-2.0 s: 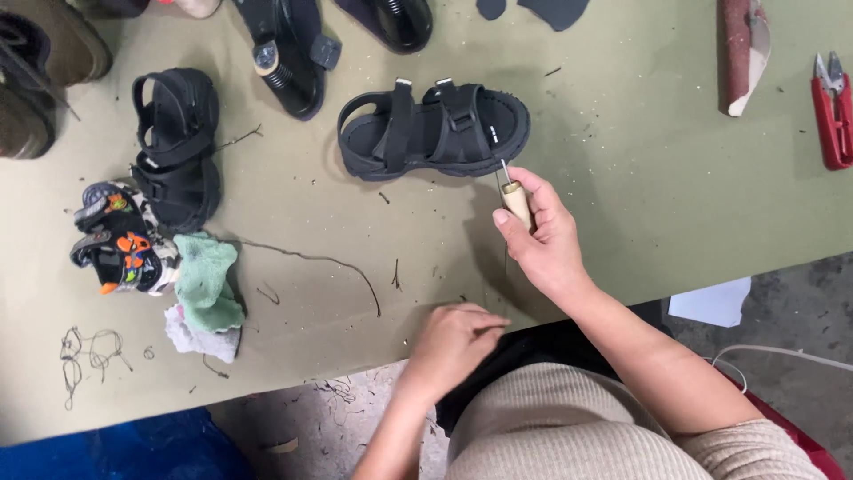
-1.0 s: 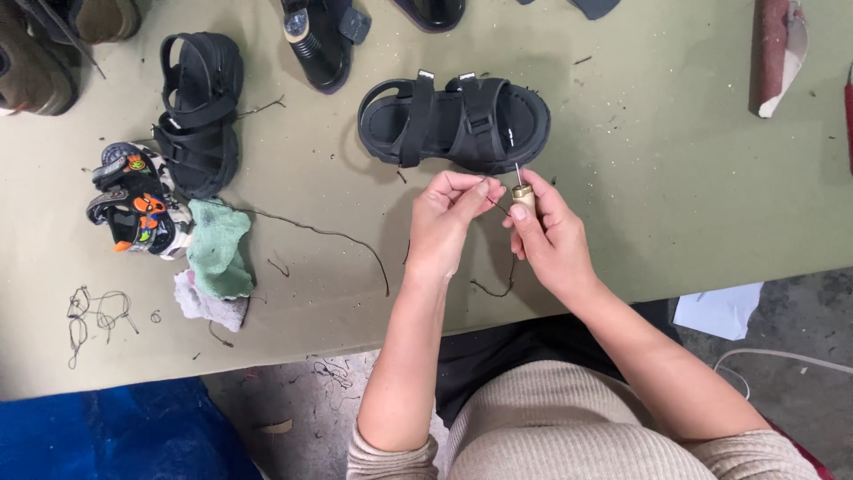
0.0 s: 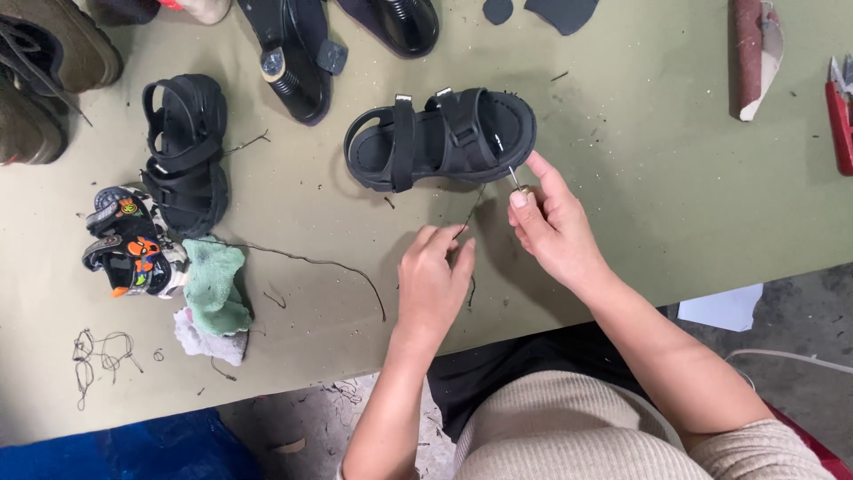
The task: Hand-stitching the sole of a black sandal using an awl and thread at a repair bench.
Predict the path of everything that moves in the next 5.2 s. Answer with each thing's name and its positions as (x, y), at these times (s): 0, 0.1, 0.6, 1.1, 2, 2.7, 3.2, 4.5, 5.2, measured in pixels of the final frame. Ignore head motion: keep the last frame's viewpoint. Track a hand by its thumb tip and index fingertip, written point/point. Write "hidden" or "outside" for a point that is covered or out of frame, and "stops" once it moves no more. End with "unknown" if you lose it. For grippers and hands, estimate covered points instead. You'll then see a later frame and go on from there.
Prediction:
wooden-handled awl: (520, 193) (518, 193) (515, 203) (519, 203) (519, 205) (534, 207) (538, 207) (537, 201) (524, 191)
black stitching thread: (467, 229) (465, 229) (487, 201) (499, 206) (483, 211) (515, 261) (474, 252) (405, 256) (405, 256)
left hand: (466, 244)/(464, 229) (479, 247)/(465, 217) (491, 209)/(484, 198) (497, 196)/(492, 191) (481, 217)/(484, 208) (502, 291)/(510, 280) (335, 332)/(311, 300) (499, 177)/(503, 156) (480, 160)/(489, 163)
right hand: (521, 194)/(522, 148) (518, 196)/(520, 149) (522, 207)/(516, 163) (527, 205)/(507, 184) (521, 210)/(509, 188) (510, 238)/(511, 231) (514, 232)/(515, 238) (534, 192)/(533, 152) (522, 190)/(523, 141)

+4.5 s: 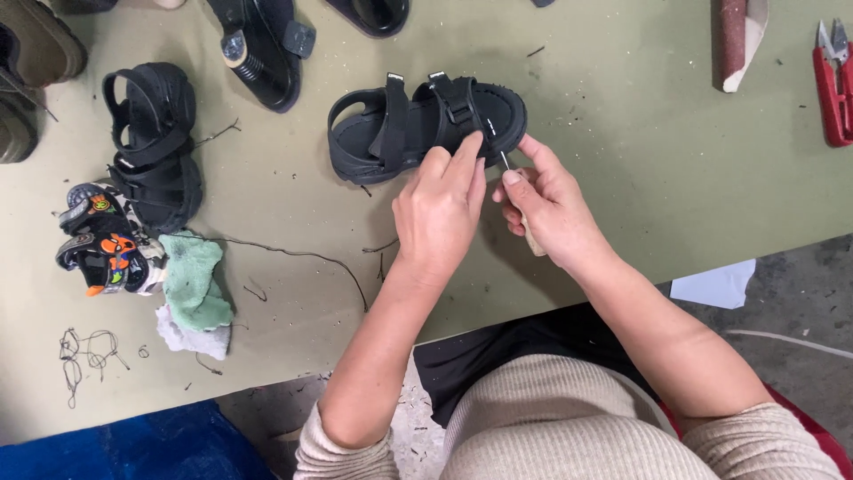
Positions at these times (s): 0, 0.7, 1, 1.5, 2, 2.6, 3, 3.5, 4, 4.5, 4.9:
black strap sandal: (426, 129) (405, 122) (407, 126) (428, 129) (429, 135) (428, 142) (430, 135) (431, 134) (430, 133) (431, 134) (408, 110)
wooden-handled awl: (514, 184) (498, 173) (500, 176) (515, 178) (514, 191) (519, 198) (514, 189) (517, 187) (514, 193) (512, 197) (601, 239)
left hand: (473, 159)/(475, 138) (448, 142)/(457, 145) (471, 164)/(459, 124) (482, 155)/(480, 105) (482, 169)/(474, 120) (481, 183)/(480, 129) (483, 170)/(477, 126) (489, 169)/(477, 123) (482, 171)/(479, 115) (481, 169)/(481, 115) (465, 133)/(447, 109)
right hand: (511, 175)/(509, 132) (496, 173)/(496, 121) (497, 175)/(497, 123) (516, 173)/(532, 120) (519, 179)/(514, 140) (511, 202)/(538, 150) (515, 185)/(538, 125) (515, 179)/(516, 133) (510, 192)/(530, 138) (511, 193)/(534, 141) (599, 245)/(628, 188)

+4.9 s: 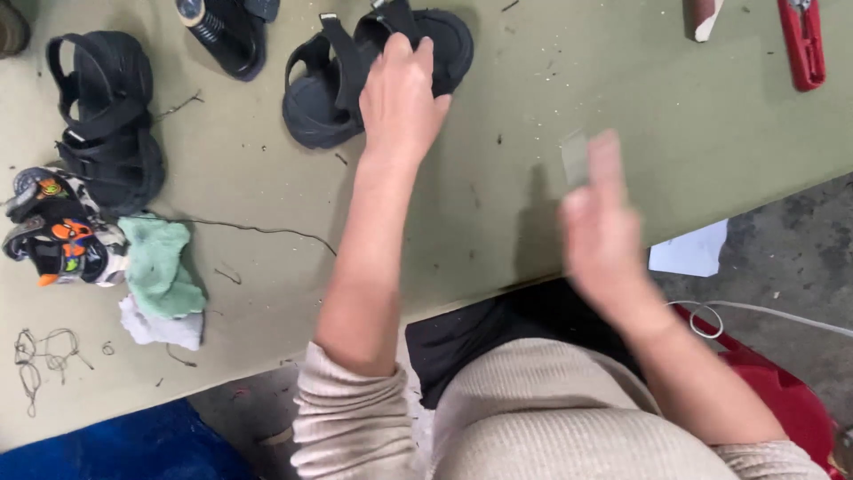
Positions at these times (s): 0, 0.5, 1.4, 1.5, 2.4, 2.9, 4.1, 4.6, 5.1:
black strap sandal: (378, 76) (375, 77) (374, 75) (374, 75) (439, 66) (441, 89) (426, 91) stops
wooden-handled awl: (581, 193) (549, 144) (510, 24) (497, 18) (562, 79) (576, 96) (564, 34) (558, 129) (569, 148)
black stitching thread: hidden hidden (400, 165) (368, 204) stops
left hand: (438, 101)/(418, 74) (436, 110)/(428, 48) (386, 273)/(373, 228) (368, 280)/(356, 239) (479, 122)/(478, 97) (457, 155)/(449, 128) (473, 117)/(483, 81) (483, 106)/(483, 91) (485, 104)/(502, 54)
right hand: (580, 200)/(605, 139) (543, 145)/(558, 87) (481, 23)/outside (469, 18)/outside (527, 86)/(561, 20) (542, 101)/(573, 40) (530, 43)/outside (539, 152)/(546, 107) (557, 168)/(563, 118)

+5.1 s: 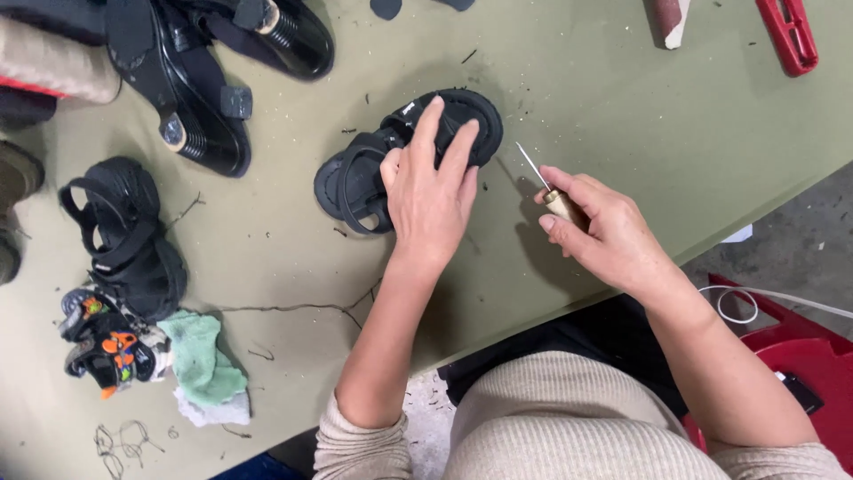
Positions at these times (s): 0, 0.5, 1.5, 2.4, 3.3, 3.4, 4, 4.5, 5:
wooden-handled awl: (556, 200) (547, 188) (547, 188) (553, 175) (536, 195) (536, 195) (532, 148) (510, 144) (513, 137)
black stitching thread: (364, 295) (364, 295) (364, 295) (364, 295) (364, 295) (364, 295) (364, 295) (393, 270) (433, 258)
left hand: (465, 165)/(470, 127) (462, 198)/(459, 186) (440, 181)/(431, 172) (465, 156)/(478, 162) (462, 193)/(463, 197) (461, 206)/(460, 207) (493, 202)/(471, 202) (489, 207)/(485, 212) (369, 393)/(374, 384)
right hand: (547, 222)/(545, 171) (546, 199)/(527, 170) (541, 196)/(523, 164) (549, 182)/(533, 151) (532, 203)/(516, 175) (531, 202)/(515, 174) (515, 163)/(520, 113) (491, 158)/(498, 104) (493, 152)/(502, 98)

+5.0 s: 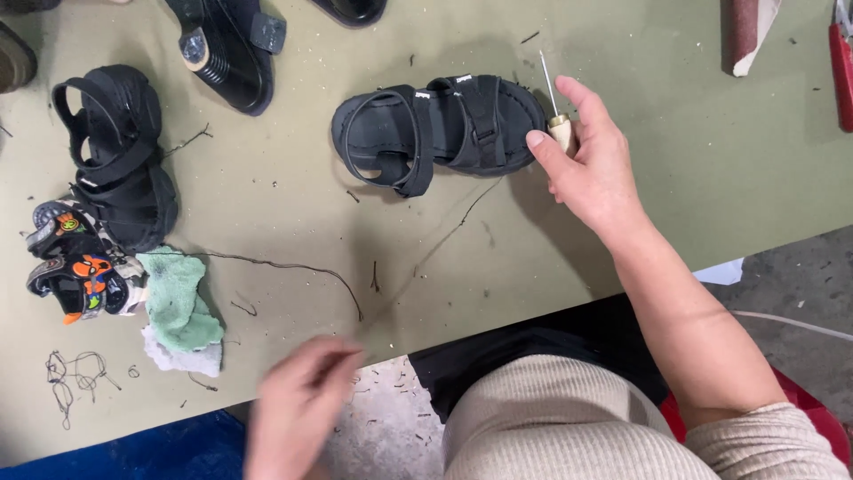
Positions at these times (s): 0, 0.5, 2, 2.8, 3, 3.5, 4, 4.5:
wooden-handled awl: (560, 125) (547, 144) (557, 217) (556, 214) (556, 220) (559, 221) (564, 214) (563, 226)
black stitching thread: (446, 237) (382, 215) stops
left hand: (356, 363)/(361, 355) (472, 232)/(462, 219) (458, 155)/(496, 98) (452, 136)/(509, 98) (449, 136)/(508, 110) (448, 132)/(500, 124) (470, 133)/(506, 118) (452, 137)/(496, 118)
right hand: (536, 137)/(556, 82) (515, 156)/(537, 102) (550, 225)/(540, 165) (549, 224)/(539, 166) (552, 235)/(542, 176) (550, 237)/(551, 181) (561, 215)/(541, 178) (560, 249)/(554, 190)

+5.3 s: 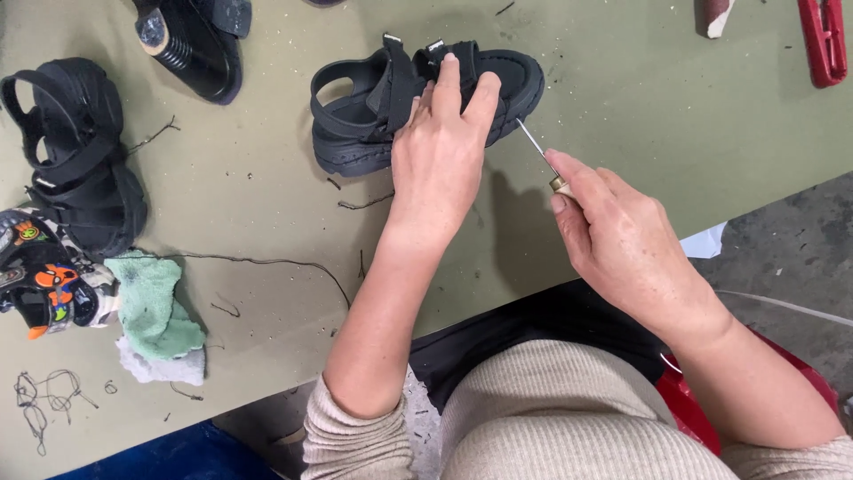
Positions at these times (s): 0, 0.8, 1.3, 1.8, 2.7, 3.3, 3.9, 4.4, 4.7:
black strap sandal: (428, 109) (434, 118) (435, 116) (437, 119) (433, 120) (430, 112) (421, 88) stops
wooden-handled awl: (561, 185) (565, 186) (572, 177) (563, 152) (565, 131) (573, 117) (567, 163) (562, 157) (560, 153)
left hand: (435, 126)/(477, 90) (464, 115)/(490, 107) (477, 115)/(494, 115) (486, 119)/(496, 116) (487, 118)/(494, 121) (463, 110)/(486, 103) (426, 120)/(468, 65) (432, 126)/(471, 66) (436, 129)/(472, 61)
right hand: (565, 203)/(554, 157) (569, 203)/(558, 165) (575, 196)/(566, 155) (588, 171)/(555, 145) (637, 159)/(570, 125) (594, 144)/(577, 114) (567, 183)/(558, 134) (566, 175)/(554, 129) (565, 171)/(552, 127)

